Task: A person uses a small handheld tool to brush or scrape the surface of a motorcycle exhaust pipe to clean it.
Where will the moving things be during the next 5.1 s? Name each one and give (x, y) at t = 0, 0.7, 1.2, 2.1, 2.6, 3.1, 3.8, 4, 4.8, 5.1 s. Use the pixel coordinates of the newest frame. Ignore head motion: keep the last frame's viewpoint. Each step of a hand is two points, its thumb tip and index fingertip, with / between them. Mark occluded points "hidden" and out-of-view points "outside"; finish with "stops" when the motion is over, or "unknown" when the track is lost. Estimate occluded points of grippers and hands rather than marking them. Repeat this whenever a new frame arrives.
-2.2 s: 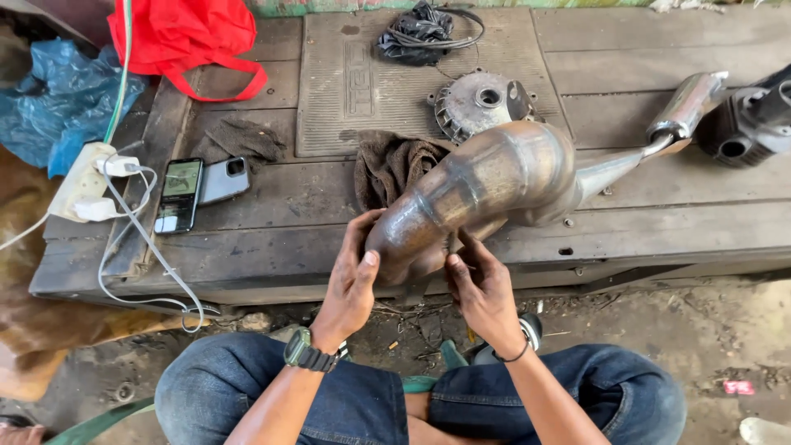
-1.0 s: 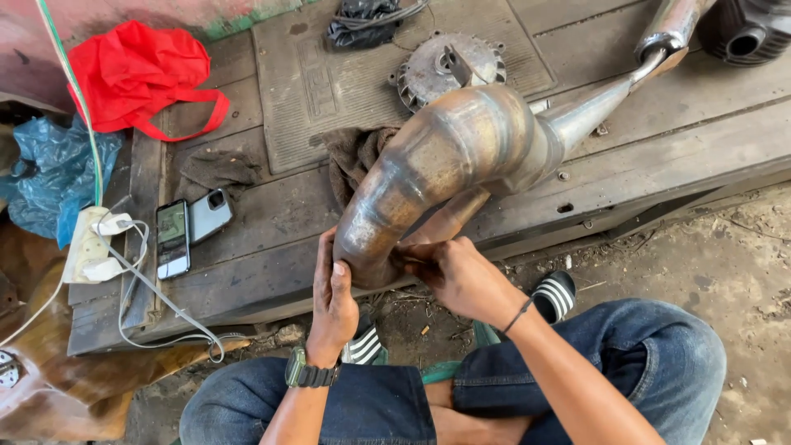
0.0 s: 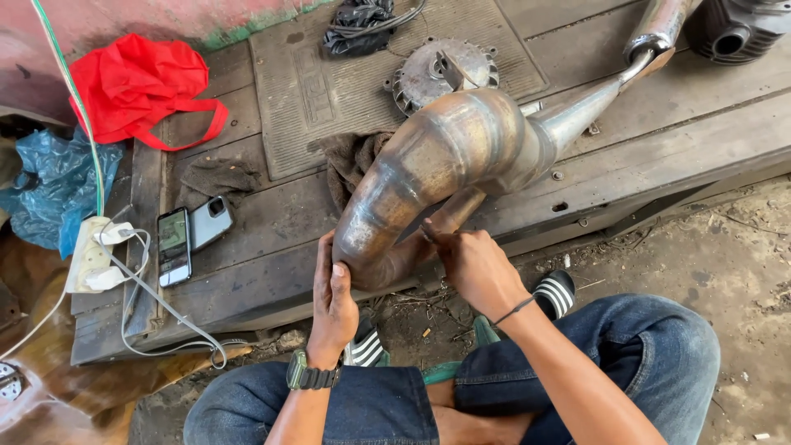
small yellow-handled brush: (433, 237) (414, 252) (432, 237) (411, 249) (420, 247) (439, 228) (433, 232) (405, 260) stops
right hand: (437, 256)/(438, 274) (421, 268)/(413, 271) (432, 259)/(426, 273) (420, 264)/(417, 276) (420, 255)/(424, 273) (450, 250)/(451, 269) (458, 253)/(441, 252) (417, 264)/(398, 254) (421, 272)/(404, 273) (411, 267)/(391, 260)

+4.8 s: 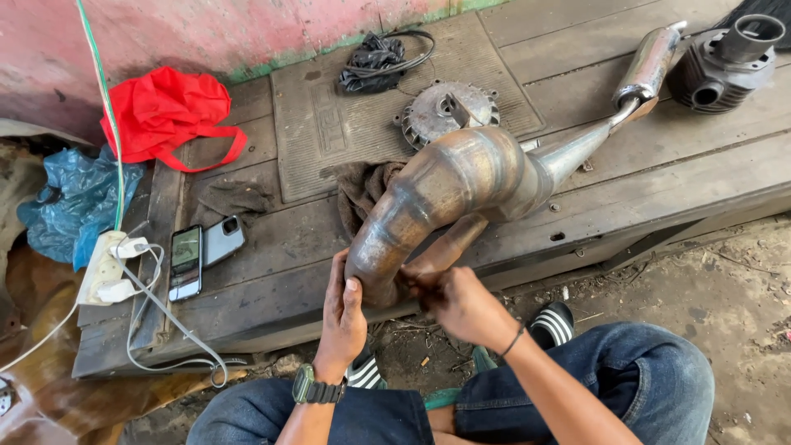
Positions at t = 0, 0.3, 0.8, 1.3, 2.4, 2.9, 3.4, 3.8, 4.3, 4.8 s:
metal motorcycle exhaust pipe: (459, 180) (456, 183) (458, 181) (458, 182) (460, 183) (458, 183) (458, 181) (445, 192) stops
small yellow-handled brush: (412, 282) (409, 284) (417, 280) (437, 257) (443, 251) (414, 277) (428, 248) (431, 265) (420, 291) (452, 271)
right hand: (427, 292)/(411, 293) (418, 287)/(399, 280) (427, 287)/(406, 272) (451, 275)/(425, 251) (450, 268)/(432, 257) (432, 286)/(410, 276) (432, 255)/(433, 271) (425, 275)/(424, 281) (422, 295)/(407, 281) (448, 287)/(436, 267)

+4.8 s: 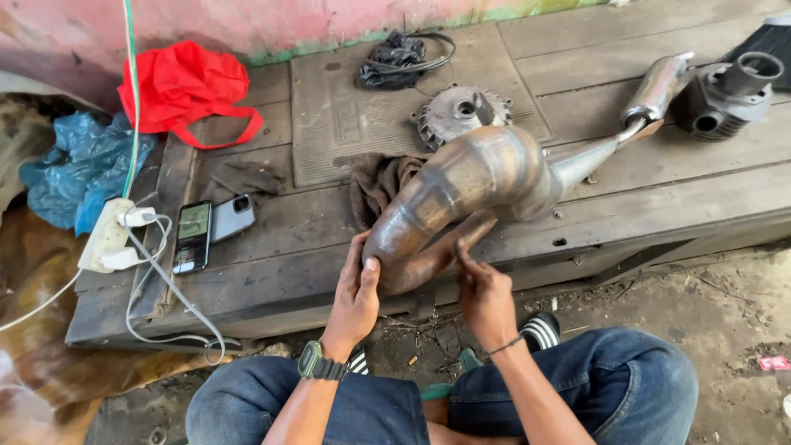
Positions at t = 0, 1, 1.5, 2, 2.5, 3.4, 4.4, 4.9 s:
small yellow-handled brush: (463, 261) (461, 254) (436, 265) (434, 267) (460, 253) (438, 264) hidden hidden
right hand: (459, 275)/(448, 256) (459, 272)/(446, 263) (439, 276)/(426, 268) (434, 280)/(421, 276) (457, 270)/(447, 263) (433, 271)/(429, 288) (433, 250)/(432, 250) (428, 254)/(431, 255)

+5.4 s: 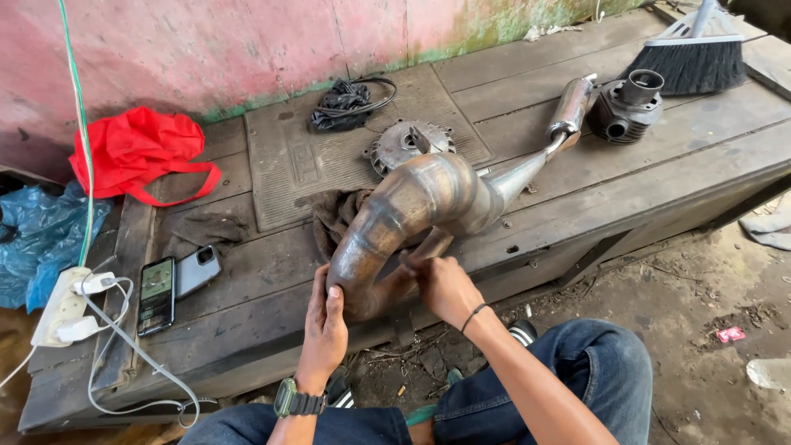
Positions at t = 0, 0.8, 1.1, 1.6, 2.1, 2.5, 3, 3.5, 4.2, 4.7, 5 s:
small yellow-handled brush: (409, 265) (428, 278) (434, 272) (418, 284) (400, 283) (386, 282) (397, 289) (436, 260) hidden hidden hidden
right hand: (426, 276)/(408, 278) (430, 291)/(421, 267) (435, 288)/(427, 262) (421, 287)/(403, 278) (423, 270)/(411, 276) (386, 287)/(386, 299) (404, 297)/(385, 283) (444, 277)/(427, 256) (432, 264)/(420, 269) (401, 281)/(387, 276) (394, 283)/(384, 291)

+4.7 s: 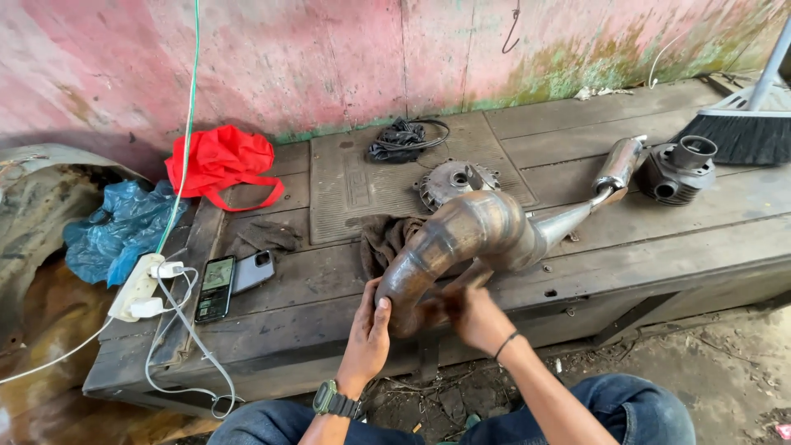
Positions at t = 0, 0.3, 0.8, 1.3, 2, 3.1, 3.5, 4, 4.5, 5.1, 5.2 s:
small yellow-handled brush: hidden hidden hidden hidden (462, 317) (464, 313) (448, 313) (462, 290) (469, 295) (479, 302) (448, 326)
left hand: (386, 300)/(393, 282) (386, 300)/(393, 282) (376, 299)/(392, 284) (379, 300)/(394, 285) (407, 313)/(388, 283) (400, 310)/(390, 283) (401, 311)/(389, 283) (404, 309)/(393, 282) (408, 309)/(393, 281) (410, 307)/(376, 278) (413, 305)/(378, 277)
right hand: (444, 304)/(431, 297) (436, 306)/(425, 311) (456, 277)/(464, 279) (444, 291)/(441, 294) (454, 338)/(450, 315) (459, 329)/(455, 302) (460, 322)/(455, 329) (458, 303)/(460, 309) (442, 312)/(438, 319) (472, 328)/(463, 310) (459, 338)/(448, 321)

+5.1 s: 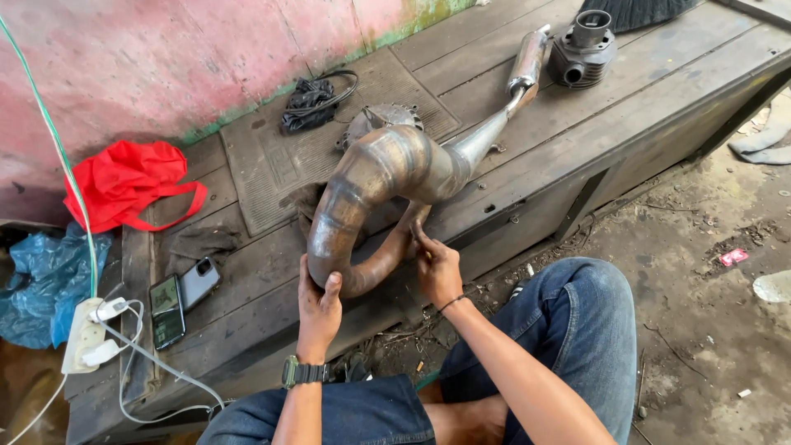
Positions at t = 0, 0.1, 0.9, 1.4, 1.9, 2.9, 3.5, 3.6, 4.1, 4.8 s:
metal motorcycle exhaust pipe: (392, 169) (392, 170) (390, 181) (405, 193) (383, 176) (375, 166) (414, 179) stops
small yellow-handled brush: (417, 240) (394, 272) (467, 246) (447, 252) (398, 264) (423, 244) hidden hidden hidden hidden
left hand: (338, 267)/(306, 251) (339, 264)/(307, 248) (343, 263)/(327, 252) (352, 283)/(316, 261) (346, 266)/(317, 248) (338, 240)/(316, 218) (381, 260)/(351, 221) stops
right hand: (418, 266)/(404, 253) (407, 279)/(392, 267) (468, 253)/(467, 229) (441, 260)/(440, 246) (405, 280)/(392, 246) (429, 258)/(428, 249) (441, 260)/(431, 248) (425, 268)/(416, 251) (430, 249)/(421, 245) (432, 247)/(430, 247)

